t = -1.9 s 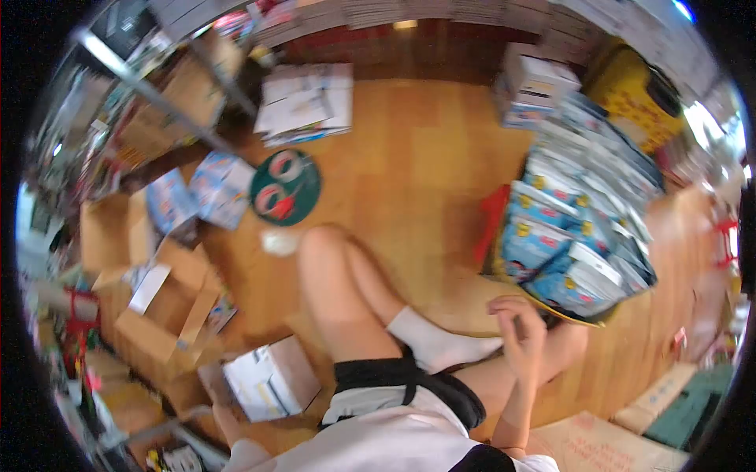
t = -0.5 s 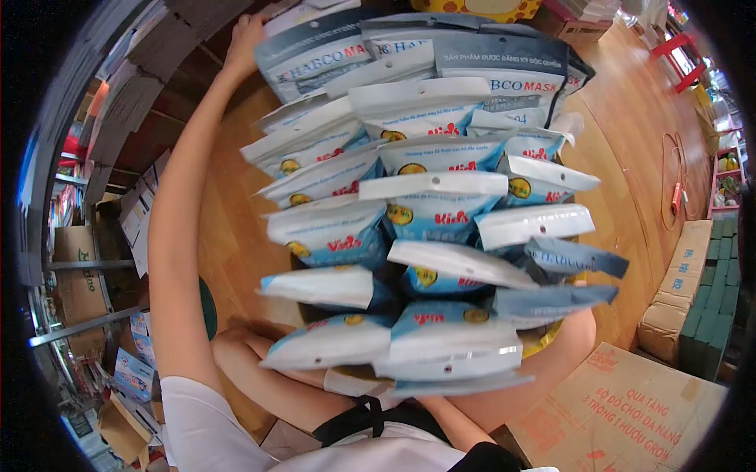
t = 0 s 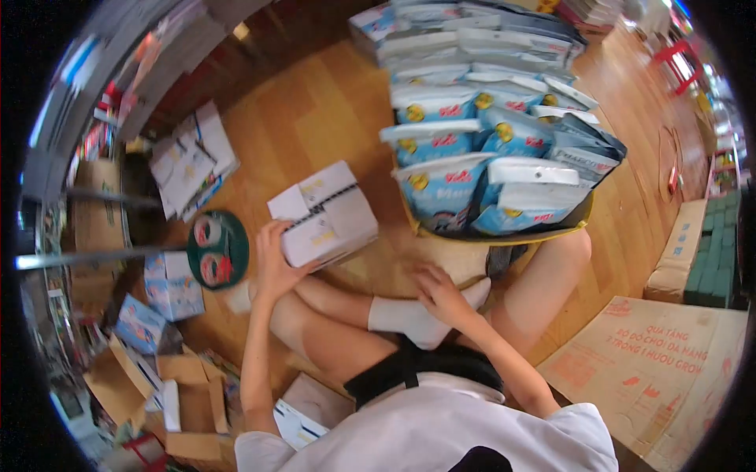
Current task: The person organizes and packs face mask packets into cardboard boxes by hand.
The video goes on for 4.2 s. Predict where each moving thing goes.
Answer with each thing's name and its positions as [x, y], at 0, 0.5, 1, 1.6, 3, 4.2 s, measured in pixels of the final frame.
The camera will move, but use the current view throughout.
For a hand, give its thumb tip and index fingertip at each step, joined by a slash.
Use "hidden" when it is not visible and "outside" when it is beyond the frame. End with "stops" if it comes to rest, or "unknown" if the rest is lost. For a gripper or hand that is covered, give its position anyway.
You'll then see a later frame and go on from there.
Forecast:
white cardboard mask box: [324, 216] [360, 256] [345, 255] [309, 229] [321, 235] [314, 242]
left hand: [313, 257]/[291, 220] [369, 296]/[353, 252] [352, 298]/[338, 262] [322, 270]/[302, 247] [306, 246]/[301, 236] [293, 247]/[285, 249]
right hand: [417, 293]/[413, 277] [388, 276]/[378, 244] [378, 294]/[368, 257] [350, 241]/[341, 218] [344, 275]/[331, 259] [346, 284]/[337, 262]

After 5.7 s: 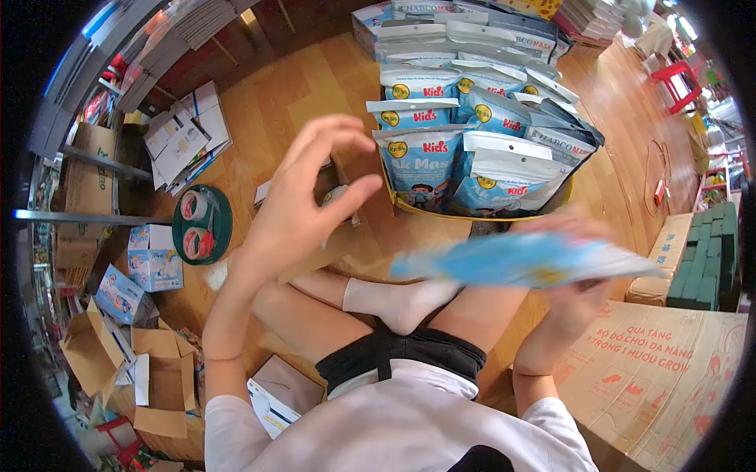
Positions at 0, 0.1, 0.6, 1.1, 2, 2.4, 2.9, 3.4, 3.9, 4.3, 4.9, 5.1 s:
blue Kids mask packet: [520, 261] [553, 209] [470, 178] [459, 176] [434, 186] [424, 186] [435, 190] stops
blue Kids mask packet: [316, 201] [316, 201] [316, 201] [316, 201] [316, 201] [316, 201] [298, 208] [415, 220] [619, 182] [570, 184] [553, 190] [545, 187]
left hand: [378, 188]/[368, 163] [384, 164]/[374, 134] [391, 158]/[391, 129] [424, 219]/[424, 161] [423, 209]/[418, 164] [367, 213]/[329, 170] [283, 214]/[285, 199] [364, 179]/[353, 121] [483, 199]/[528, 157] [469, 179]/[520, 150] [472, 176]/[515, 145] [474, 176]/[514, 144]
right hand: [522, 299]/[544, 221] [572, 253]/[604, 185] [469, 196]/[479, 156] [456, 191]/[464, 154] [459, 187]/[438, 173] [439, 187]/[432, 169] [423, 208]/[384, 150] [427, 247]/[401, 148] [632, 197]/[644, 156] [579, 190]/[582, 159] [562, 199]/[571, 173] [556, 186]/[562, 166]

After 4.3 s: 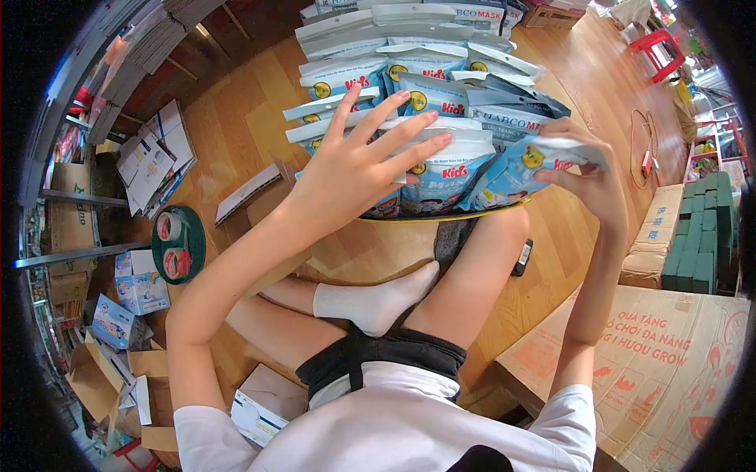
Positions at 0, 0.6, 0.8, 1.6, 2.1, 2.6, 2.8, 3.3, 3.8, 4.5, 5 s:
white cardboard mask box: [254, 206] [254, 206] [254, 206] [254, 206] [254, 206] [254, 206] [254, 206] [254, 206] [254, 206] [210, 244] hidden
blue Kids mask packet: [526, 171] [509, 179] [502, 175] [495, 176] [512, 179] stops
left hand: [401, 179]/[453, 140] [405, 175]/[446, 135] [407, 175]/[445, 134] [385, 199]/[422, 144] [228, 196]/[203, 167] [437, 103]/[433, 108] [483, 124]/[459, 133] [497, 111]/[456, 121] [219, 125]/[191, 105] [167, 224]/[178, 238] [97, 422]/[96, 412]
right hand: [538, 177]/[539, 140] [519, 188]/[528, 157] [512, 174]/[518, 150] [516, 165]/[520, 133] [585, 175]/[608, 149] [547, 133]/[544, 120] [543, 129]/[538, 118] [550, 125]/[545, 109] [579, 211]/[581, 196] [499, 242]/[534, 189] [469, 230]/[475, 186]

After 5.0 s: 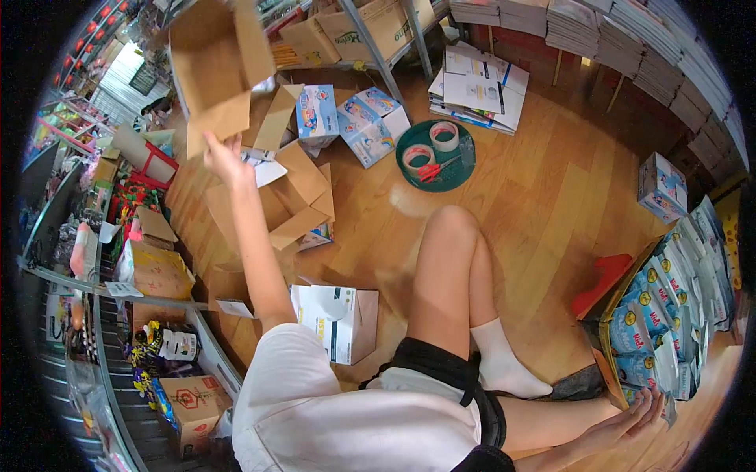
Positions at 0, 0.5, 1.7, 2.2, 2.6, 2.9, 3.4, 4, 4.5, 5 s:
white cardboard mask box: [221, 65] [212, 98] [227, 113] [401, 141] [380, 178] [366, 174] [374, 173] stops
blue and white cardboard box: [663, 186] [663, 186] [663, 186] [663, 186] [663, 186] [663, 186] [663, 186] [664, 188] [563, 244] [536, 256]
left hand: [207, 130]/[217, 125] [208, 148]/[217, 149] [208, 156]/[190, 165] [371, 97]/[360, 64] [428, 178]/[429, 158] [400, 211]/[397, 194] [563, 194]/[565, 174] [654, 199]/[660, 171] [526, 246]/[554, 225] [497, 261]/[541, 245]
right hand: [650, 407]/[662, 393] [645, 411]/[656, 399] [637, 387]/[647, 376] [583, 359]/[585, 350] [566, 357]/[566, 347] [549, 346]/[551, 333] [518, 350]/[531, 330] [489, 350]/[515, 336] [528, 338]/[536, 319] [543, 278]/[561, 257]

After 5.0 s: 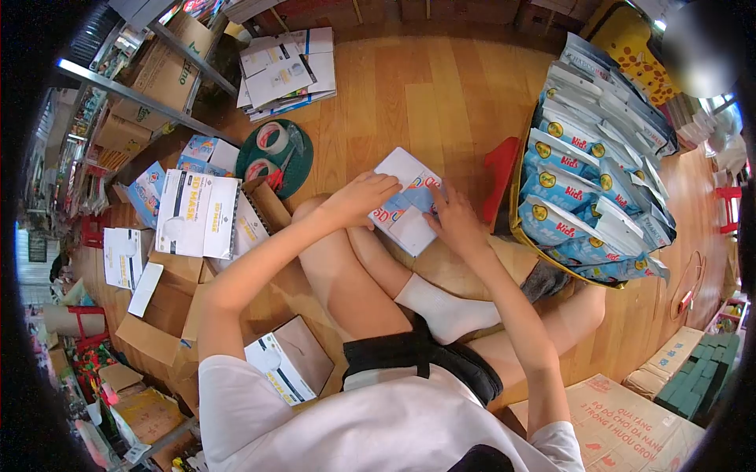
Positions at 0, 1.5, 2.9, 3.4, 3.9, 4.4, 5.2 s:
blue and white cardboard box: [405, 201] [410, 201] [403, 206] [412, 214] stops
blue Kids mask packet: hidden [388, 204] [398, 208] [424, 226] [502, 335] [555, 335] [569, 321]
left hand: [369, 229]/[402, 187] [375, 223]/[369, 184] [425, 217]/[424, 208] [402, 206]/[399, 190] [497, 346]/[494, 321] [569, 289]/[568, 285] [620, 179]/[615, 165]
right hand: [426, 217]/[433, 185] [411, 246]/[412, 230] [434, 260]/[440, 233] [424, 276]/[460, 217] [483, 352]/[485, 316] [547, 346]/[553, 314] [568, 325]/[575, 301]

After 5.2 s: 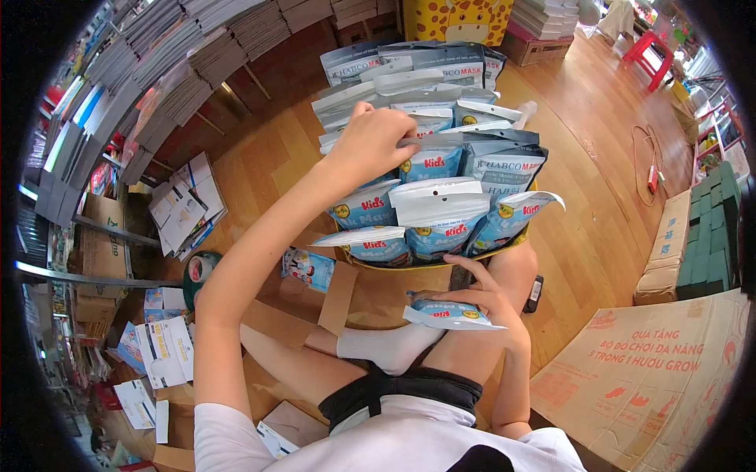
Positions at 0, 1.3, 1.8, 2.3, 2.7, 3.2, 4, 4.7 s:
blue Kids mask packet: [451, 315] [579, 96] [539, 128] [558, 131] [564, 155] [558, 150] [573, 203] [619, 244]
left hand: [419, 151]/[406, 143] [437, 155]/[429, 142] [429, 156]/[459, 137] [436, 156]/[451, 121] [452, 151]/[465, 116] [455, 156]/[461, 117] [455, 161]/[462, 119] [453, 252]/[472, 223]
right hand: [454, 318]/[438, 296] [585, 107]/[587, 80] [543, 121]/[531, 113] [562, 119]/[552, 111] [574, 139]/[546, 126] [569, 135]/[534, 116] [588, 187]/[559, 163] [644, 239]/[640, 206]

